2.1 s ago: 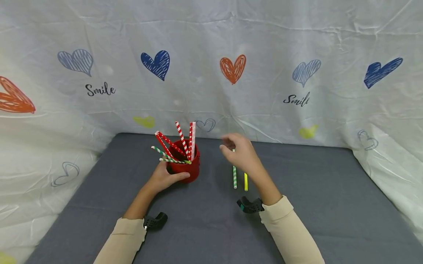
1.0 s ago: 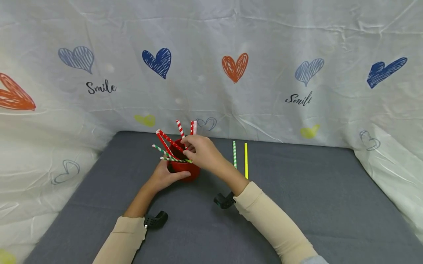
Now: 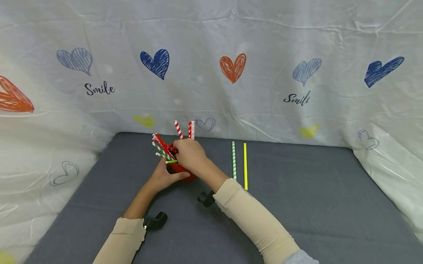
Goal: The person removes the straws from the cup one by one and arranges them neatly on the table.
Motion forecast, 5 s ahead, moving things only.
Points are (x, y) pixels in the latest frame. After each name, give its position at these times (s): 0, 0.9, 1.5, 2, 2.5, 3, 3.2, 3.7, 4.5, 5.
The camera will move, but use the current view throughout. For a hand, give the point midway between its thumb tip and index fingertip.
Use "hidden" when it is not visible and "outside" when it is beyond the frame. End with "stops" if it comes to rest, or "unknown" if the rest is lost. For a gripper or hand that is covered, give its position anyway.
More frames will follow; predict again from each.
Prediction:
red polka-dot straw: (171, 149) (173, 143) (177, 139) (184, 137) (195, 132) (208, 132) (212, 134) (221, 138) (230, 151) (242, 156)
right hand: (174, 153) (172, 147) (175, 144) (181, 140) (189, 134) (200, 135) (205, 137) (215, 140) (226, 148) (238, 152)

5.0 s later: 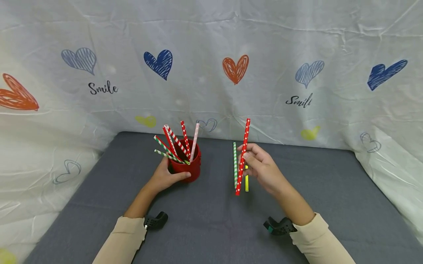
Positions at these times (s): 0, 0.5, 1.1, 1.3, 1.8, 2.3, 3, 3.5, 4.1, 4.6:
red polka-dot straw: (243, 157) hidden (264, 165) (263, 163) (264, 165) (261, 168) (260, 170) (252, 165) stops
right hand: (239, 153) (250, 159) (260, 163) (261, 161) (261, 159) (259, 161) (260, 160) (260, 161) (245, 157) (230, 156)

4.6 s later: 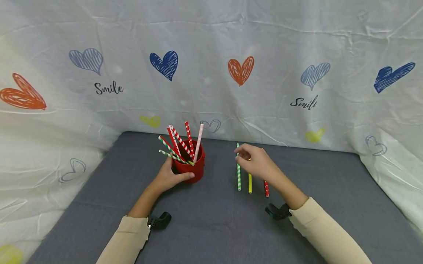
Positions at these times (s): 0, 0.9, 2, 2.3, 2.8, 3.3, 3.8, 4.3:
pale pink straw: (198, 143) (198, 143) (200, 142) (203, 137) (205, 136) (211, 134) (218, 130) (224, 131)
right hand: (234, 157) (203, 139) (197, 140) (201, 133) (204, 130) (212, 125) (222, 120) (228, 121)

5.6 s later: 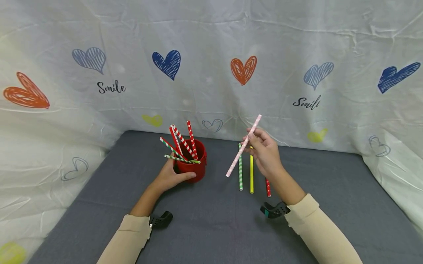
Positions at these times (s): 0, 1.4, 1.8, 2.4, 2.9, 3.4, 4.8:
pale pink straw: (244, 145) (264, 160) (267, 162) (273, 167) (275, 170) (277, 171) (282, 173)
right hand: (246, 133) (262, 146) (265, 149) (270, 154) (272, 157) (273, 158) (275, 159)

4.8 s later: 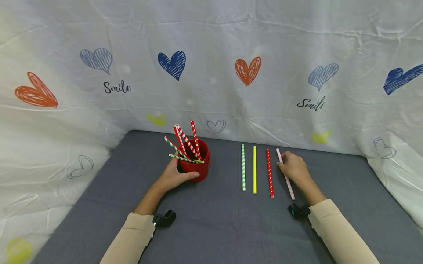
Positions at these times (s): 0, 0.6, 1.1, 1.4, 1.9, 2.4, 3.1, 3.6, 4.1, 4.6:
right hand: (279, 160) (279, 162) (279, 162) (279, 161) (275, 151) (250, 145) (218, 144) (201, 142) (193, 143) (190, 135)

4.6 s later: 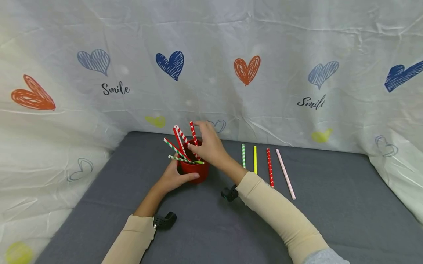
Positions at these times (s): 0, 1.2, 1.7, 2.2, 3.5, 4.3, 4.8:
red and white striped straw: (188, 143) (187, 143) (186, 146) (190, 139) (199, 132) (199, 133) (209, 130)
right hand: (189, 135) (187, 147) (189, 150) (192, 146) (197, 132) (197, 133) (205, 130)

